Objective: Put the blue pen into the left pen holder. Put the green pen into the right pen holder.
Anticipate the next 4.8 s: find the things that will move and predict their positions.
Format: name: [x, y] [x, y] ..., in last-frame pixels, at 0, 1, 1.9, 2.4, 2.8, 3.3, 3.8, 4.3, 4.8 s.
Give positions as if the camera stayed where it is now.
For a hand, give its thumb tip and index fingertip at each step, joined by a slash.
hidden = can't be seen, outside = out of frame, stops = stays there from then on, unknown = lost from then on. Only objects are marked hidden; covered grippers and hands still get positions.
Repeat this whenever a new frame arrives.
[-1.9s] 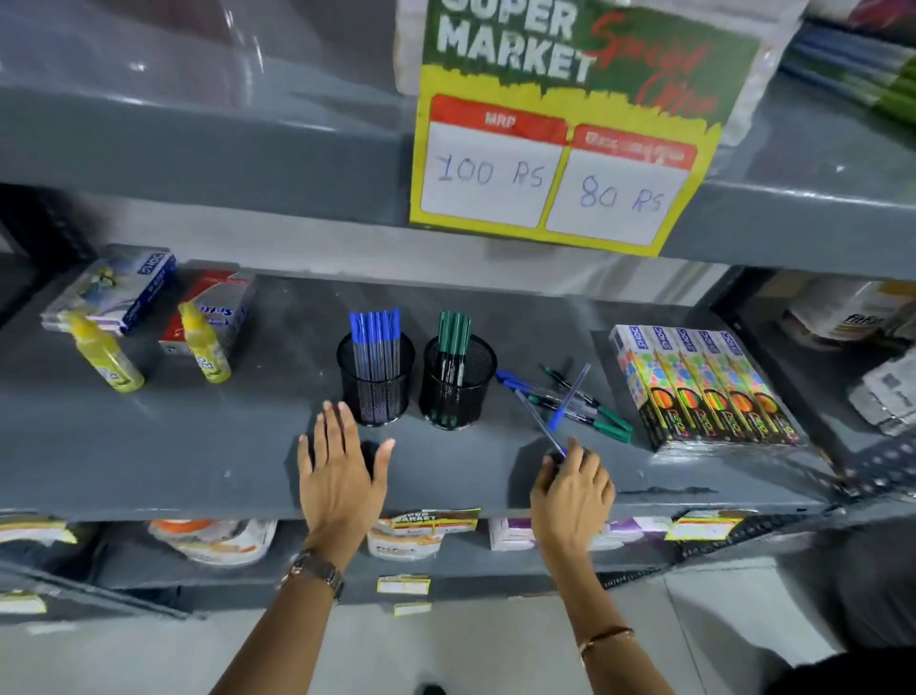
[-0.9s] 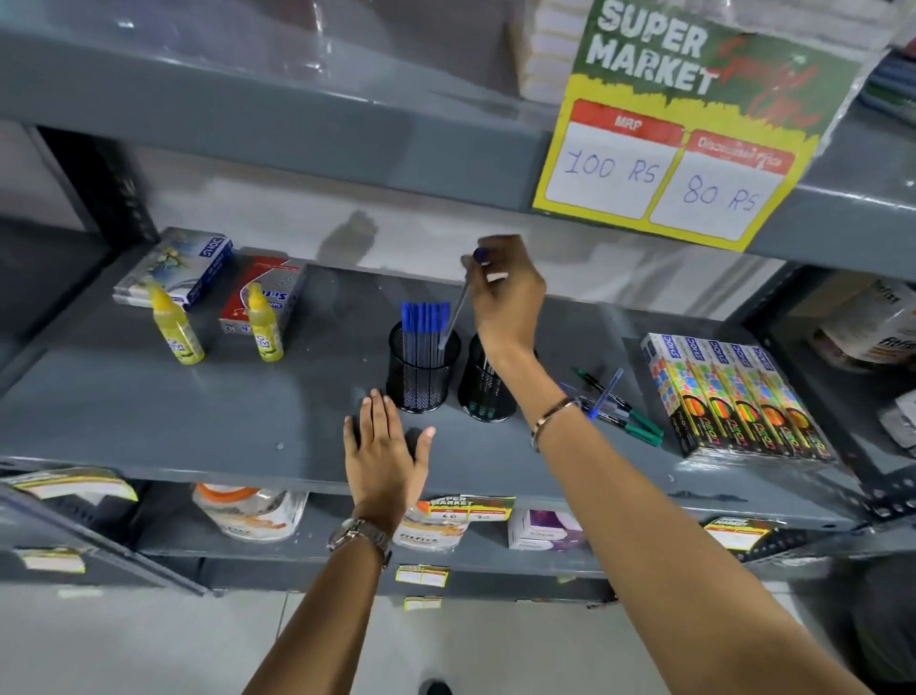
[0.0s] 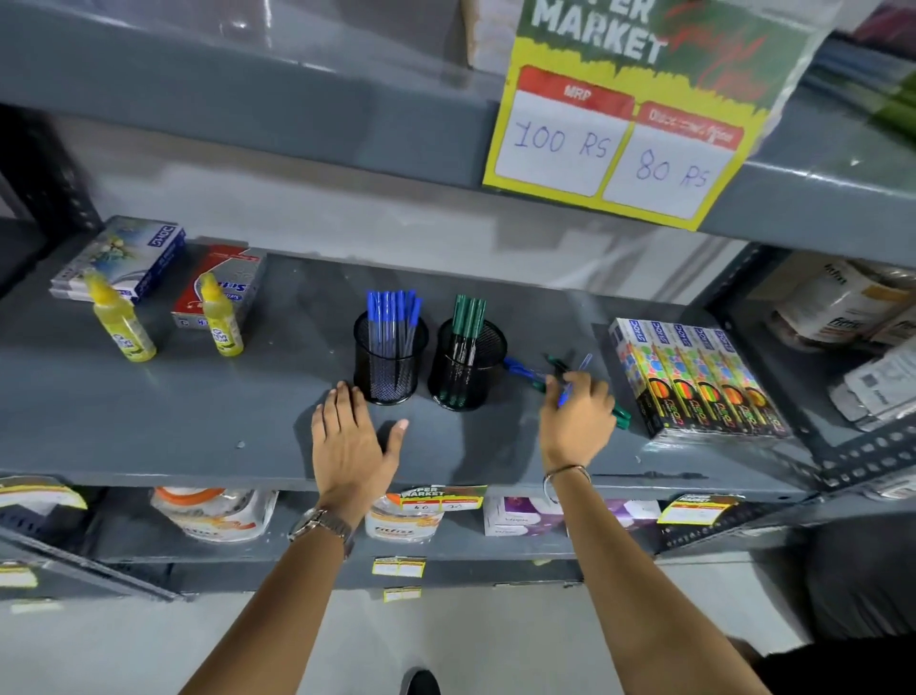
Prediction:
blue pen: [574, 380] [442, 287] [412, 322] hidden hidden hidden hidden hidden hidden
blue pen: [530, 377] hidden hidden hidden [533, 391] [534, 393] [475, 260] [408, 315] hidden
right hand: [549, 382]/[565, 383] [488, 248]/[485, 234] [473, 302]/[479, 287] [533, 396]/[539, 382] [542, 401]/[541, 400] [528, 392]/[529, 383] [476, 233]/[497, 238] [394, 313]/[410, 308] [524, 354]/[539, 351]

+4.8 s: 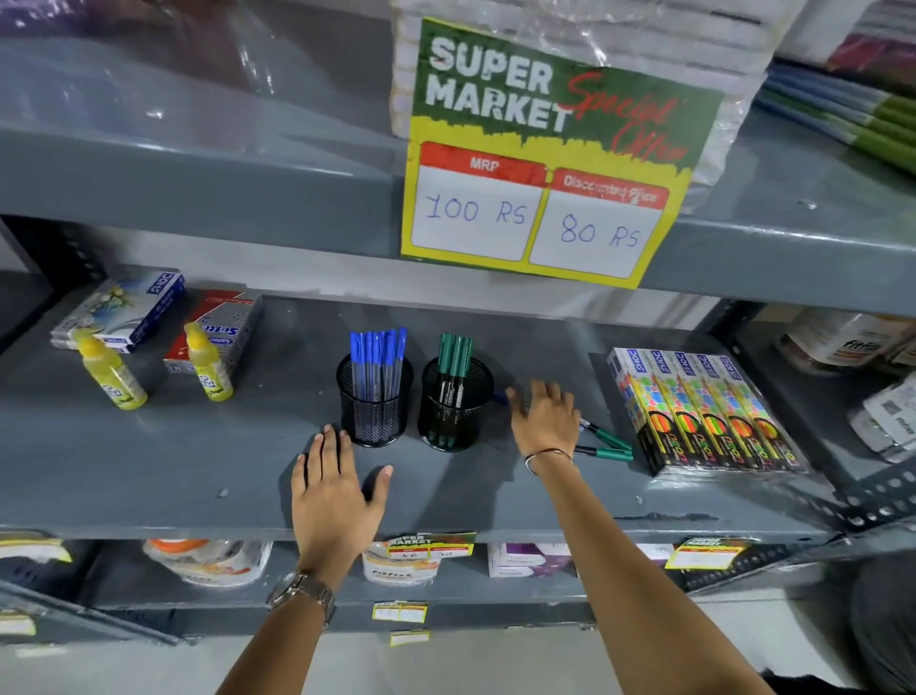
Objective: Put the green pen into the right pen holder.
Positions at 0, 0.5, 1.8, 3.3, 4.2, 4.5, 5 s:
blue pen: [505, 401] [525, 415] hidden hidden hidden hidden hidden
green pen: [590, 451] [590, 451] [590, 451] [518, 445] [455, 369] [462, 383] hidden
right hand: [514, 391]/[531, 387] [507, 417]/[511, 411] [458, 343]/[470, 355] [547, 400]/[552, 394] [461, 346]/[466, 338] [485, 359]/[491, 334] [596, 454]/[605, 445]

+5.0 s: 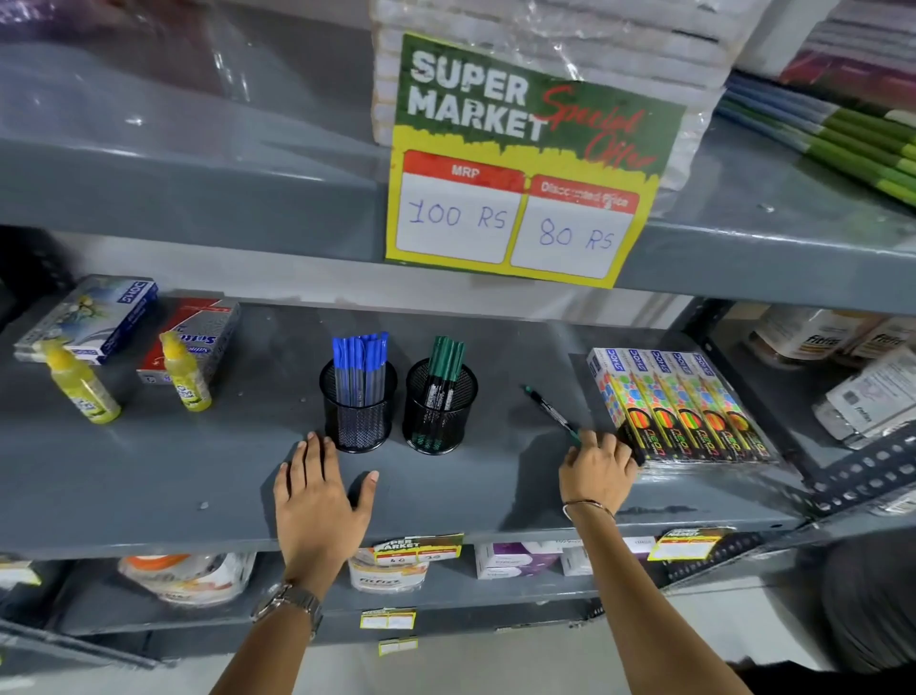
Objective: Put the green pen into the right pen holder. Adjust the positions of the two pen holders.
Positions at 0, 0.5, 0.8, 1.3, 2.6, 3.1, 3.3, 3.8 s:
green pen: [561, 420] [523, 403] [502, 340] [428, 373] hidden hidden hidden hidden
black mesh holder with blue pens: [358, 406] [358, 406] [358, 406] [358, 406] [360, 403] [363, 430] [366, 448] [367, 464]
black mesh holder with green pens: [438, 408] [438, 408] [438, 408] [438, 408] [441, 406] [442, 443] [445, 457] [451, 463]
left hand: [368, 475]/[323, 454] [369, 474]/[322, 455] [369, 470]/[323, 446] [368, 473]/[324, 447] [384, 430]/[337, 371] [373, 461]/[329, 410] [375, 483]/[329, 424] [366, 501]/[339, 437]
right hand: [579, 452]/[587, 443] [539, 409]/[536, 394] [517, 304]/[530, 293] [435, 347]/[445, 339] [417, 423]/[460, 390] [418, 467]/[462, 426] [421, 482]/[467, 437] [424, 489]/[471, 441]

